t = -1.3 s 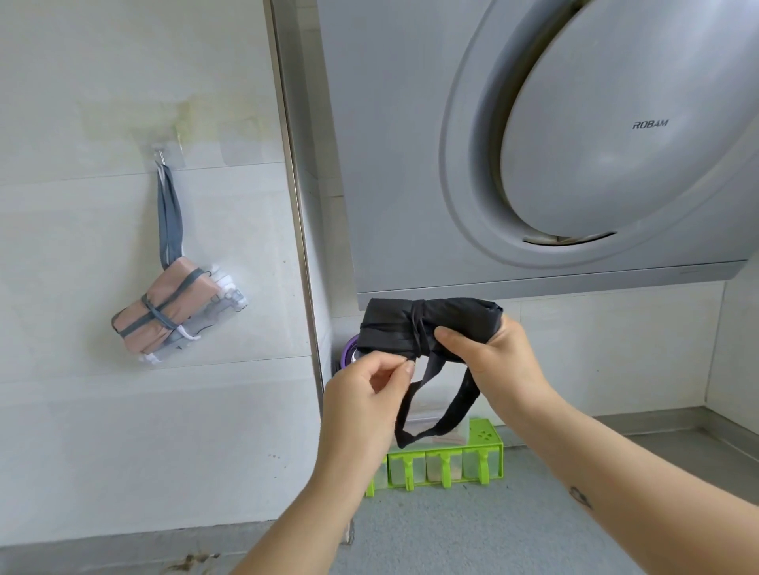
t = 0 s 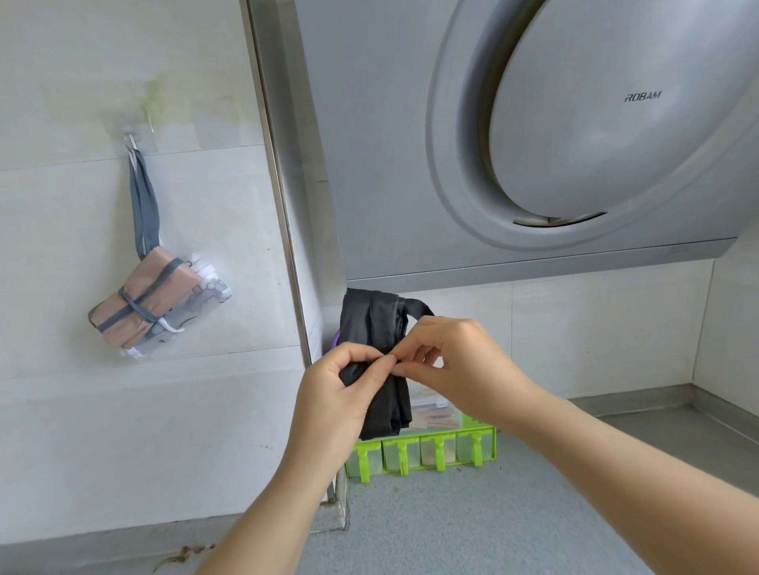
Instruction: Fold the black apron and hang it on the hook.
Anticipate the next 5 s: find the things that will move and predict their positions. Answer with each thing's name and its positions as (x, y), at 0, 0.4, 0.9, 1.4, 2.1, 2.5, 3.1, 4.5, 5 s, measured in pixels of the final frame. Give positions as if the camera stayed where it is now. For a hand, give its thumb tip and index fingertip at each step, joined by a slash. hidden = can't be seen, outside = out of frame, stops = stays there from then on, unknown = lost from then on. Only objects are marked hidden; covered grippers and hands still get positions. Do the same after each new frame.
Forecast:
folded black apron: (375, 356) (368, 354) (377, 360) (373, 360) (378, 348) (375, 332) (371, 330) (185, 389) (39, 321)
left hand: (397, 356)/(391, 355) (401, 370)/(372, 326) (407, 376)/(386, 333) (409, 378)/(384, 328) (412, 371)/(388, 313) (410, 354)/(383, 295) (404, 346)/(362, 295) (93, 328)/(110, 324) outside
right hand: (392, 366)/(388, 364) (399, 353)/(403, 361) (396, 342)/(396, 341) (392, 365)/(377, 348) (394, 351)/(398, 343) (401, 332)/(406, 336) (413, 333)/(418, 339) (190, 284)/(180, 302) (83, 160)/(97, 173)

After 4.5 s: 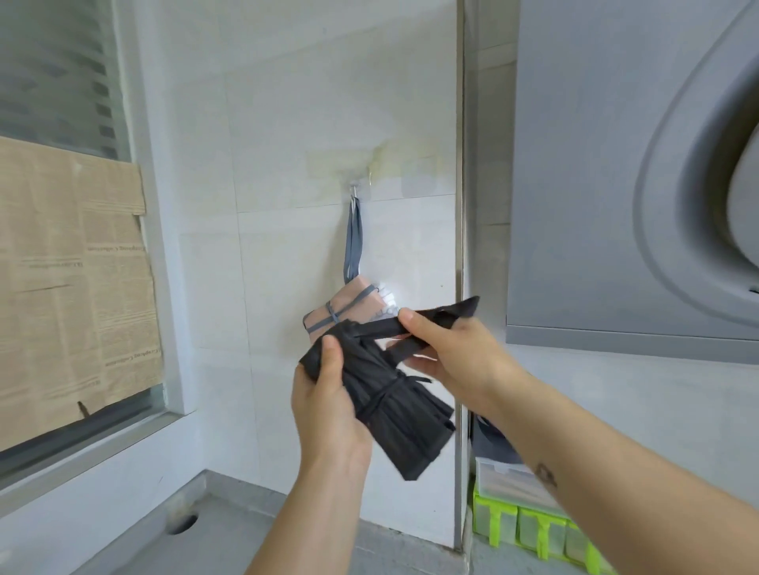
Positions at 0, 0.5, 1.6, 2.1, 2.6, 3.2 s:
folded black apron: (382, 397) (298, 321) (351, 288) (351, 261) (346, 273) (337, 277)
left hand: (331, 334)/(339, 332) (277, 270)/(267, 270) (319, 331)/(327, 288) (318, 283)/(328, 238) (328, 300)/(328, 259) (342, 306)/(330, 267)
right hand: (399, 312)/(388, 325) (343, 211)/(348, 220) (326, 195)/(307, 194) (356, 168)/(342, 181) (360, 177)/(347, 191) (340, 272)/(344, 242)

